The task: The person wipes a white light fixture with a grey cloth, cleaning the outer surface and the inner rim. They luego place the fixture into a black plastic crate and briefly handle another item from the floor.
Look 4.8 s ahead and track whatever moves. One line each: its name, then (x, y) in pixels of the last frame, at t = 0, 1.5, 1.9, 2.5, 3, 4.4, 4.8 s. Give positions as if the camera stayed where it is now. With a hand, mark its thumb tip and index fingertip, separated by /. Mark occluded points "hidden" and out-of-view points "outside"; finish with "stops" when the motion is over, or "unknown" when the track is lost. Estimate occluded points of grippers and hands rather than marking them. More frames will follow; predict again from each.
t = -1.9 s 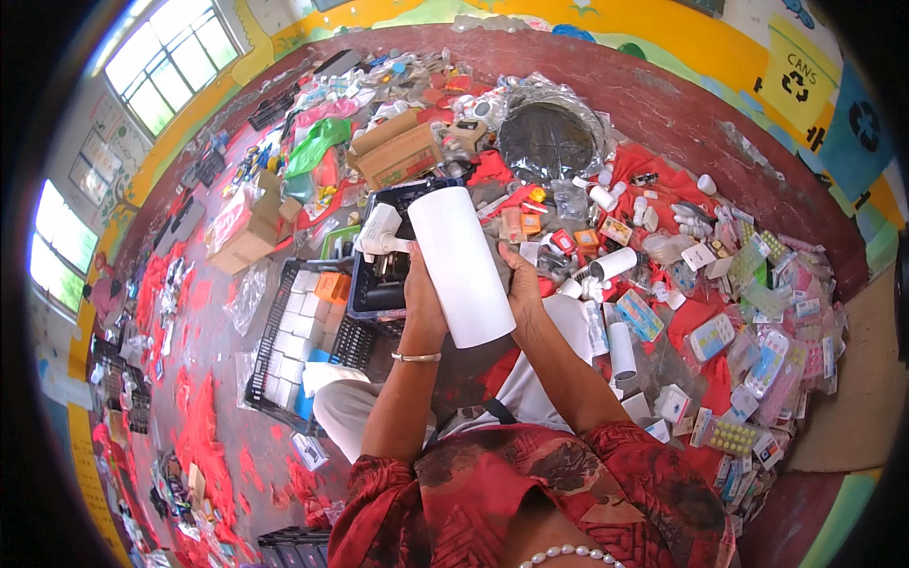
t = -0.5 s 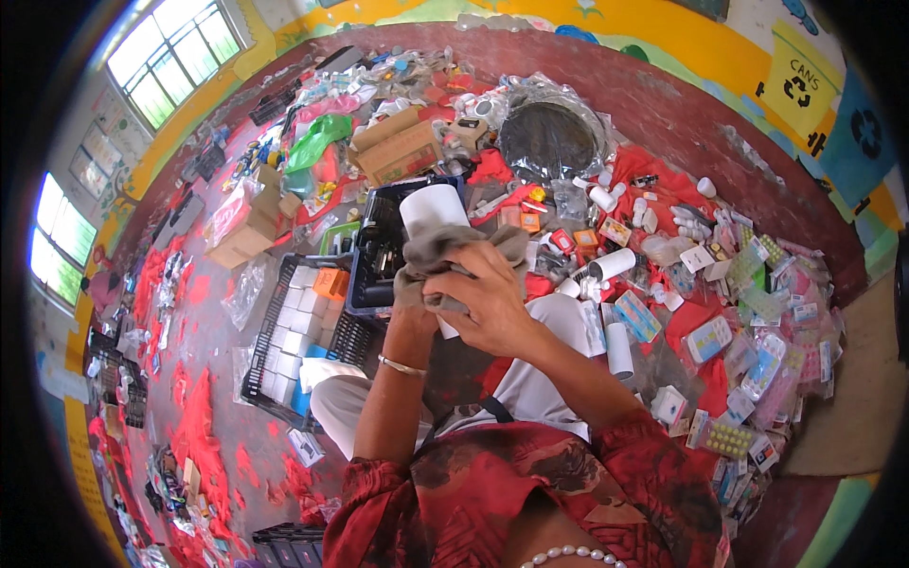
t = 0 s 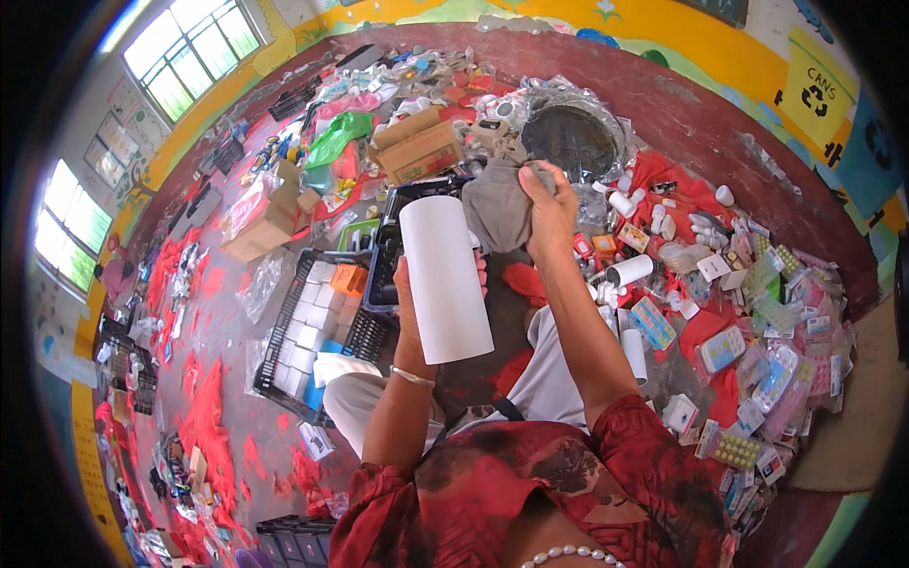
white cylindrical light fixture: (445, 278) (461, 246) (476, 229) (451, 256) (441, 269) (335, 259) (387, 275)
grey cloth: (497, 206) (527, 260) (528, 258) (533, 226) (482, 205) (464, 294) (456, 273)
left hand: (397, 253)/(469, 247) (418, 226)/(447, 214) (434, 202)/(453, 192) (445, 269)/(454, 236) (418, 260)/(439, 242) (300, 263)/(325, 236) (343, 267)/(400, 239)
right hand: (517, 171)/(521, 165) (513, 293)/(500, 211) (486, 295)/(518, 205) (472, 247)/(469, 221) (488, 158)/(494, 136) (455, 266)/(454, 257) (432, 218)/(426, 196)

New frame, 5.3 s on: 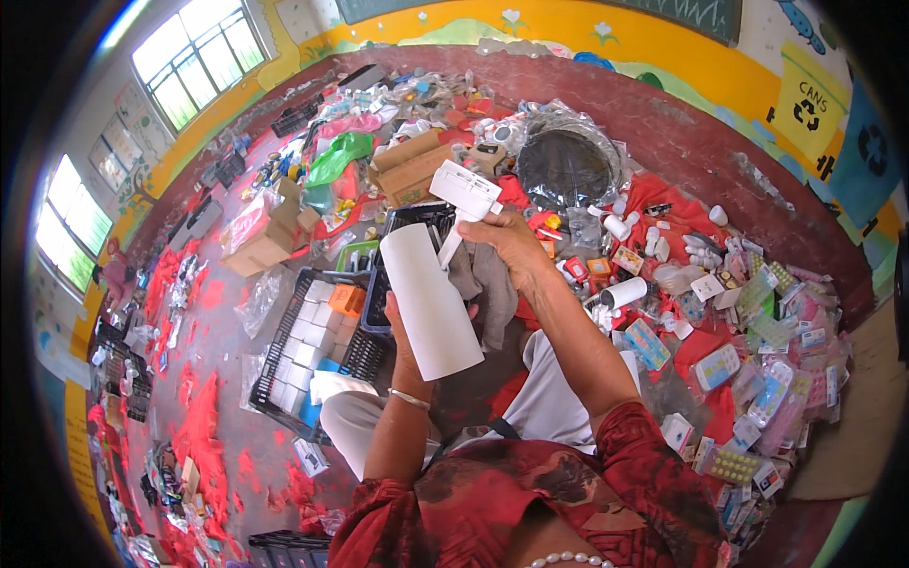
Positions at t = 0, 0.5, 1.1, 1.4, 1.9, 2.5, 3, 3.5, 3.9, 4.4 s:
white cylindrical light fixture: (430, 301) (431, 287) (412, 282) (412, 274) (412, 278) (441, 357) (406, 286) (427, 314) (441, 319) (439, 284)
grey cloth: (487, 288) (492, 288) (459, 243) (495, 267) (450, 247) (416, 287) (493, 273) (489, 295) (504, 305) (498, 280)
left hand: (386, 292)/(433, 275) (431, 299)/(432, 266) (422, 302)/(402, 258) (430, 293)/(396, 242) (425, 289)/(398, 249) (409, 277)/(400, 245) (402, 299)/(401, 262) (403, 318)/(437, 293) (405, 313)/(452, 293) (395, 308)/(454, 291)
right hand: (458, 226)/(454, 220) (482, 227)/(484, 227) (460, 258)/(457, 243) (511, 219)/(510, 214) (446, 255)/(438, 222) (409, 281)/(394, 261) (494, 251)/(495, 242) (446, 259)/(440, 242) (450, 258)/(446, 249) (466, 224)/(460, 211)

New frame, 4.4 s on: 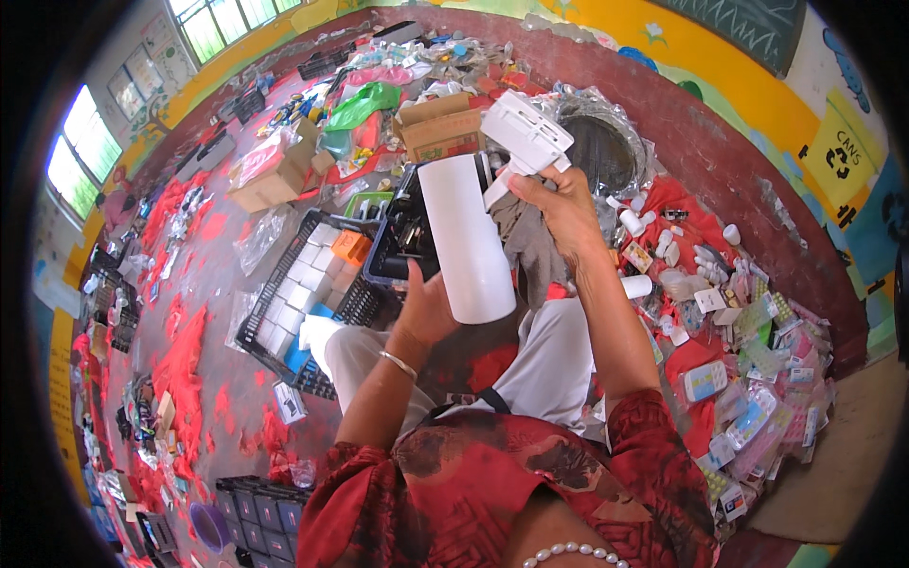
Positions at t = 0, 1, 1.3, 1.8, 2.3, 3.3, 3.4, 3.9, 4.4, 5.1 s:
white cylindrical light fixture: (466, 239) (415, 221) (409, 219) (452, 239) (422, 222) (442, 219) (440, 217) (431, 211) (436, 230) (432, 208)
grey cloth: (530, 244) (431, 214) (448, 242) (479, 197) (463, 243) (475, 241) (473, 238) (471, 246) (446, 195) (466, 240)
left hand: (412, 257)/(476, 251) (406, 229)/(425, 226) (408, 228)/(415, 223) (449, 254)/(444, 234) (421, 236)/(419, 219) (427, 232)/(431, 217) (419, 227)/(448, 230) (401, 230)/(434, 231) (437, 238)/(442, 228) (430, 237)/(417, 205)
right hand: (508, 181)/(503, 168) (419, 229)/(423, 205) (449, 220)/(452, 211) (475, 192)/(478, 182) (460, 196)/(458, 211) (473, 196)/(464, 204) (472, 194)/(463, 200) (479, 198)/(468, 209) (437, 206)/(440, 181) (461, 200)/(455, 212)

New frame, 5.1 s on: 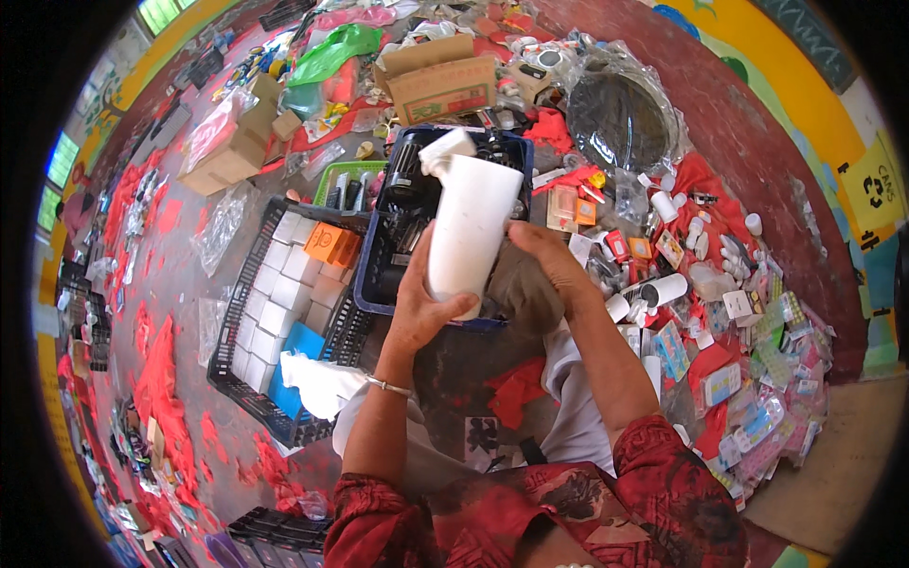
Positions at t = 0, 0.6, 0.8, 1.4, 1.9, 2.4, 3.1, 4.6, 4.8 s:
white cylindrical light fixture: (469, 234) (466, 265) (463, 260) (475, 305) (438, 254) (438, 245) (468, 272) (486, 317) (436, 276)
grey cloth: (524, 288) (528, 306) (527, 301) (480, 269) (496, 322) (480, 298) (527, 316) (466, 262) (477, 289)
left hand: (473, 295)/(439, 225) (431, 270)/(464, 262) (437, 274)/(463, 258) (453, 287)/(464, 268) (420, 263)/(432, 241) (408, 259)/(439, 242) (443, 263)/(440, 236) (456, 283)/(475, 272) (414, 259)/(436, 250)
right hand: (519, 224)/(500, 234) (500, 248)/(478, 255) (508, 237)/(494, 246) (481, 277)/(480, 241) (502, 329)/(495, 299) (477, 315)/(472, 288) (499, 266)/(484, 251) (465, 269)/(470, 238) (481, 310)/(476, 280)

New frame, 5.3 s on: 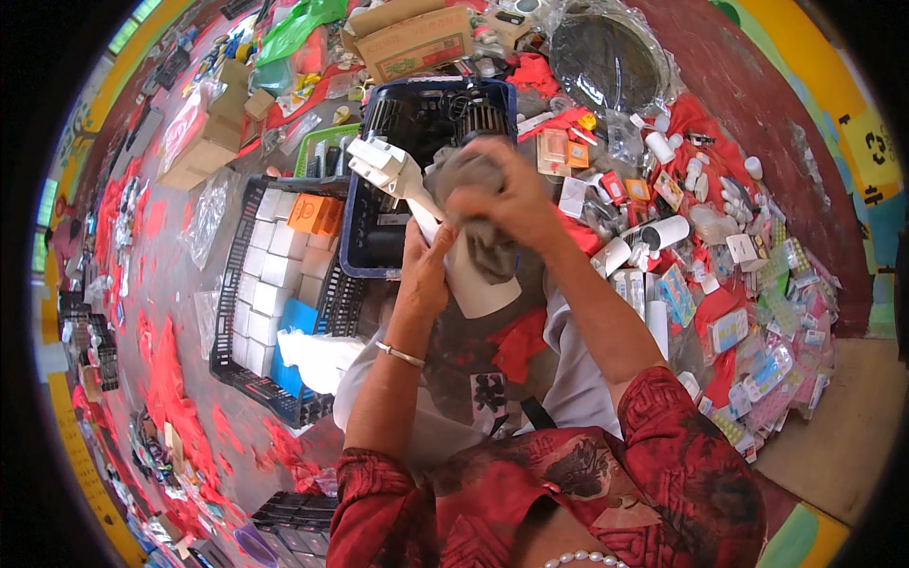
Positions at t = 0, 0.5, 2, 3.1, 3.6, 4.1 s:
white cylindrical light fixture: (469, 270) (407, 221) (418, 222) (438, 227) (442, 217) (484, 290)
grey cloth: (476, 206) (516, 246) (473, 239) (489, 220) (449, 313) (444, 242)
left hand: (444, 219)/(441, 206) (374, 206)/(388, 192) (410, 215)/(404, 209) (394, 209)/(437, 197) (426, 219)/(445, 218) (431, 234)/(449, 221)
right hand: (467, 190)/(474, 156) (529, 197)/(518, 188) (460, 262)/(467, 217) (483, 201)/(485, 175) (462, 305)/(433, 273) (449, 255)/(428, 231)

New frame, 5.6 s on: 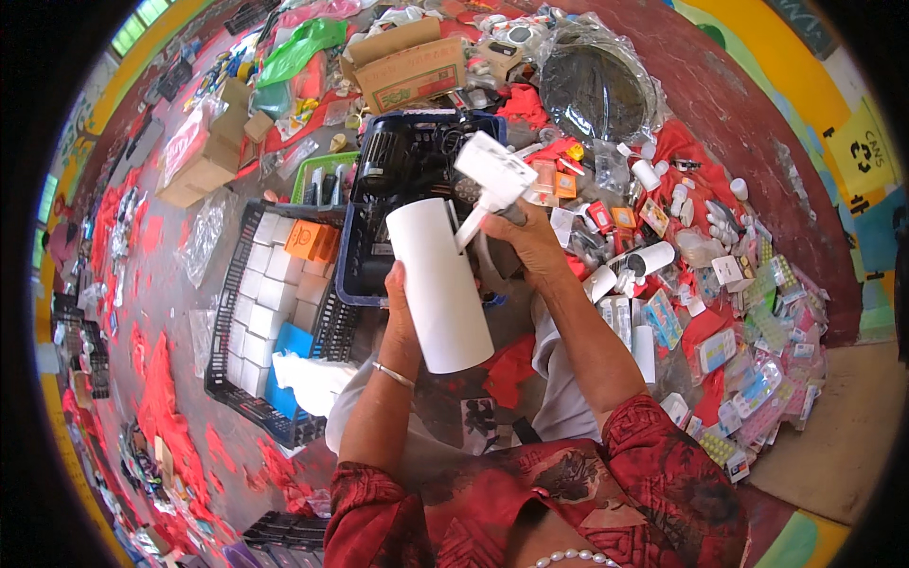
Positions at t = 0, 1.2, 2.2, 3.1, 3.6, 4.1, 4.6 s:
white cylindrical light fixture: (439, 285) (449, 251) (454, 276) (414, 240) (424, 280) (420, 266) (391, 269)
grey cloth: (497, 256) (505, 249) (459, 234) (528, 221) (456, 235) (597, 214) (544, 258)
left hand: (397, 259)/(453, 252) (403, 271)/(466, 239) (469, 289)/(433, 237) (368, 248)/(427, 238) (393, 274)/(422, 252) (388, 269)/(436, 261) (368, 260)/(411, 255)
right hand: (482, 220)/(483, 201) (493, 196)/(484, 207) (442, 256)/(444, 218) (528, 225)/(534, 188) (452, 246)/(456, 208) (641, 175)/(635, 175) (571, 231)/(541, 176)

